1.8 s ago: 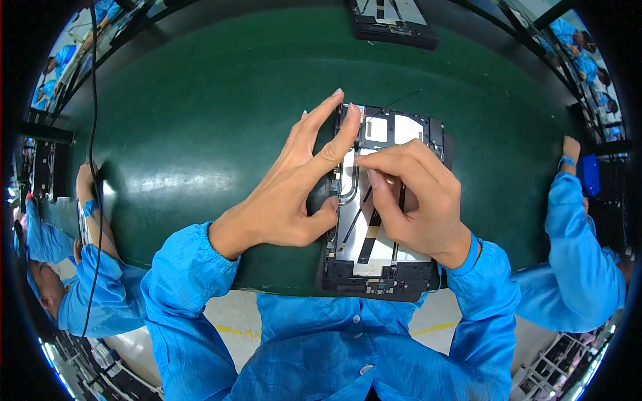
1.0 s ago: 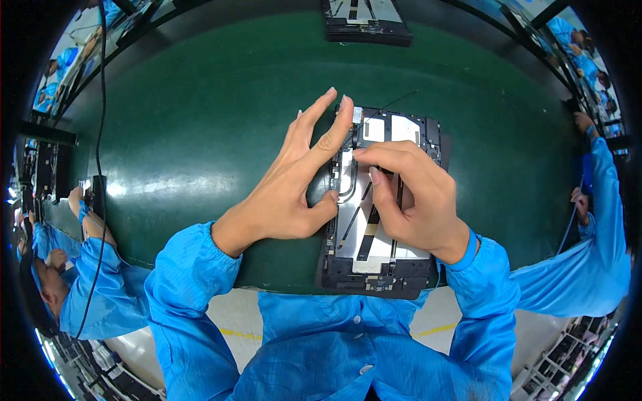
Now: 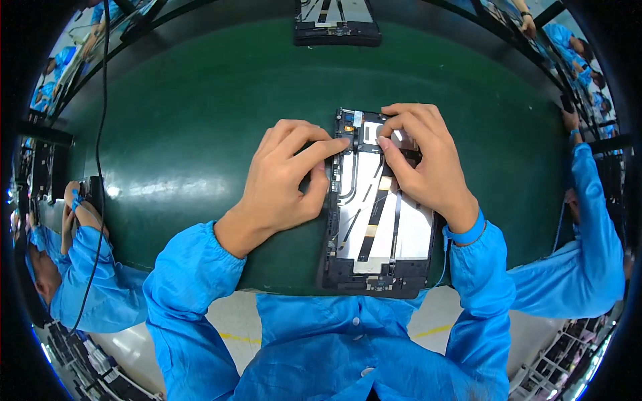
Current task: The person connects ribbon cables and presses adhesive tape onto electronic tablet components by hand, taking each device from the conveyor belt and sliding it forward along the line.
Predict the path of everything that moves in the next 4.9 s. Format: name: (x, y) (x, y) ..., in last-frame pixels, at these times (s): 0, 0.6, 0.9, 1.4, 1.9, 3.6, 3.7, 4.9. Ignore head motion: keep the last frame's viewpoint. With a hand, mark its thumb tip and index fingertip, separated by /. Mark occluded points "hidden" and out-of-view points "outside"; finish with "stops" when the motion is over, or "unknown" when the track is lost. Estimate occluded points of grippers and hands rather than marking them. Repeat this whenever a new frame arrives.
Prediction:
left hand: (313, 163)/(341, 144) (307, 166)/(332, 157) (314, 170)/(336, 160) (317, 172)/(330, 159) (314, 178)/(334, 158) (305, 186)/(334, 157) (304, 185)/(334, 156) (317, 197)/(344, 154)
right hand: (390, 147)/(386, 135) (383, 139)/(387, 124) (387, 152)/(392, 148) (387, 154)/(393, 151) (390, 152)/(395, 150) (388, 163)/(394, 162) (388, 164)/(393, 163) (387, 173)/(396, 169)

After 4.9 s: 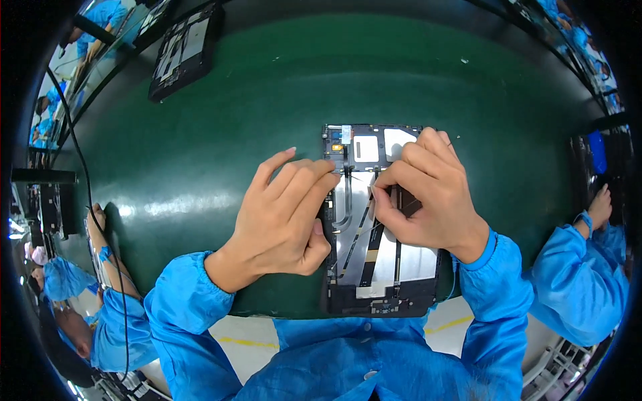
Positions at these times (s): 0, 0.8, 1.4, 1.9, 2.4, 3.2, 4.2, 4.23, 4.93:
left hand: (311, 228)/(332, 178) (321, 206)/(345, 189) (358, 218)/(387, 206) (369, 197)/(370, 196) (382, 201)/(385, 202) (383, 202)/(390, 201) stops
right hand: (384, 190)/(393, 189) (434, 162)/(455, 167) (431, 170)/(457, 174) (430, 171)/(455, 174) (431, 174)/(459, 173) (431, 175)/(458, 175) (412, 141)/(434, 148) (410, 138)/(432, 145) (405, 136)/(398, 114)

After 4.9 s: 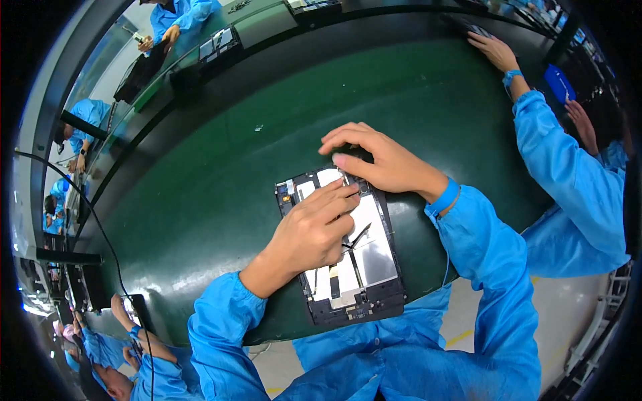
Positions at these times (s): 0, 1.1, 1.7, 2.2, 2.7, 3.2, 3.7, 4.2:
left hand: (340, 227)/(343, 223) (341, 230)/(341, 229) (340, 229)/(342, 228) (342, 229)/(342, 228) (315, 212)/(326, 212) (272, 249)/(281, 242) (298, 302)/(308, 285) (301, 298)/(308, 286)
right hand: (338, 171)/(331, 156) (374, 198)/(322, 160) (359, 196)/(323, 155) (366, 197)/(321, 162) (370, 193)/(326, 159) (355, 186)/(328, 158) (334, 271)/(330, 261) (323, 247)/(323, 241)

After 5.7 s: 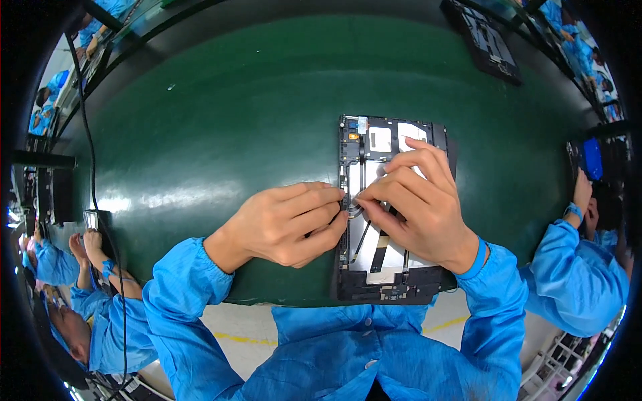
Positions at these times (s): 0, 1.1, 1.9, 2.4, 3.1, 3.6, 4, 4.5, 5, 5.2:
opened tablet assembly with ribbon cables: (392, 211) (384, 218) (383, 219) (383, 220) (381, 219) (387, 217) (393, 213) (360, 170) (265, 42) (233, 17)
opened tablet assembly with ribbon cables: (483, 41) (483, 41) (483, 41) (483, 41) (483, 41) (483, 41) (483, 41) (483, 41) (388, 6) (384, 4)
left hand: (327, 228)/(337, 216) (330, 217)/(343, 201) (322, 195)/(342, 180) (325, 195)/(344, 177) (314, 192)/(346, 159) (312, 183)/(343, 157) (366, 307)/(404, 299) (359, 262)/(405, 244) (262, 100)/(292, 76) (216, 60)/(235, 40)

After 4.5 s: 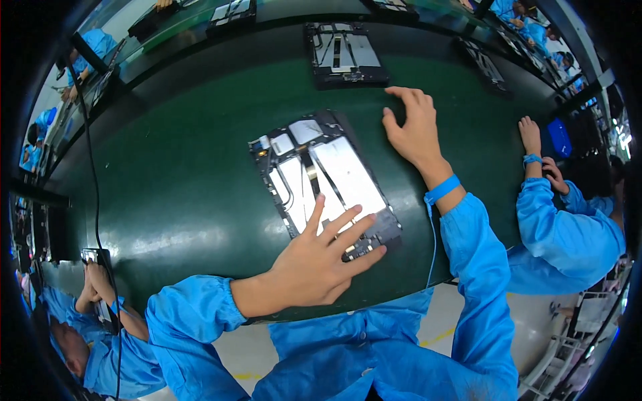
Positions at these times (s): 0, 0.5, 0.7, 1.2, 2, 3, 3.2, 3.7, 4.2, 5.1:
opened tablet assembly with ribbon cables: (326, 190) (248, 94) (219, 71) (227, 66) stops
opened tablet assembly with ribbon cables: (344, 53) (340, 52) (336, 51) (339, 46) (367, 83) (447, 221) (453, 220) (464, 214) (469, 213) (470, 220)
left hand: (342, 279)/(381, 254) (243, 145)/(267, 123) (204, 112)/(218, 94) (252, 99)/(261, 91) (298, 136)/(290, 97) (384, 275)/(402, 275) (386, 288)/(420, 282) (391, 233)/(404, 211) (415, 281)/(434, 271) (385, 201)/(408, 151)
right hand: (389, 110)/(389, 91) (364, 81)/(378, 62) (359, 76)/(372, 59) (361, 75)/(357, 51) (378, 133)/(383, 112) (408, 168)/(398, 141) (413, 172)/(404, 159) (433, 166)/(423, 164) (437, 164)/(422, 161) (427, 182)/(426, 174)

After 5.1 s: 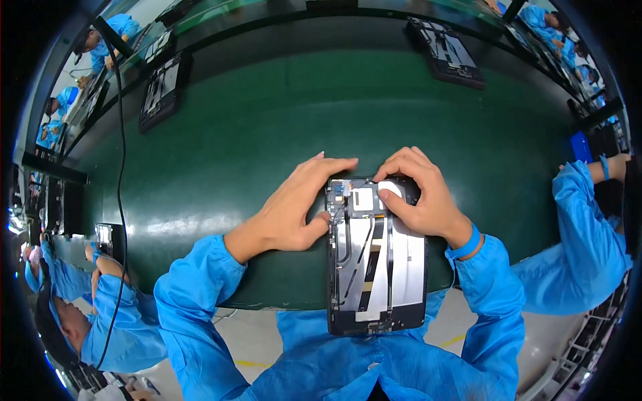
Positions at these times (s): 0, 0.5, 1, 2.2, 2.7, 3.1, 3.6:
left hand: (320, 210)/(346, 154) (326, 233)/(366, 175) (329, 237)/(375, 173) (326, 230)/(373, 167) (321, 234)/(371, 172) (321, 236)/(372, 183) (322, 231)/(374, 189)
right hand: (385, 191)/(384, 182) (399, 180)/(394, 176) (389, 239)/(383, 239) (385, 202)/(377, 198) stops

